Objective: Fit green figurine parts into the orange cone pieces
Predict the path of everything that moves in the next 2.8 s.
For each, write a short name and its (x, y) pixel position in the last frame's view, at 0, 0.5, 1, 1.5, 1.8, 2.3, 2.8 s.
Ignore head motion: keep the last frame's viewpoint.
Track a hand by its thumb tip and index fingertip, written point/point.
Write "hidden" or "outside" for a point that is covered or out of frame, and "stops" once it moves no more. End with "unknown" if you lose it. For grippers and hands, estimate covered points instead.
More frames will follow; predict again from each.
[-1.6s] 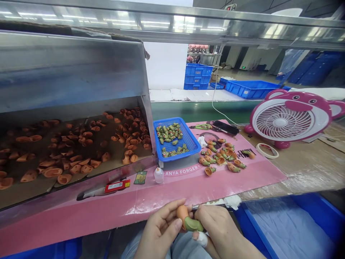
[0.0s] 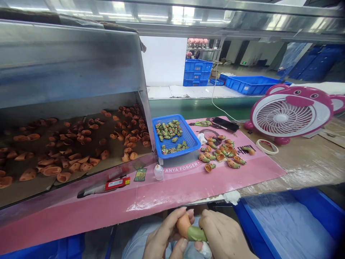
green figurine part: (197, 234) (190, 220) (189, 213) (186, 213) (189, 213) (204, 198) (228, 166)
orange cone piece: hidden (180, 214) (180, 211) (175, 216) (178, 217) (195, 199) (223, 164)
right hand: (199, 244)/(201, 235) (194, 226)/(195, 227) (193, 207)/(197, 226) (192, 221)/(193, 216) (192, 223)/(188, 209) (208, 199)/(202, 191) (213, 176)/(218, 168)

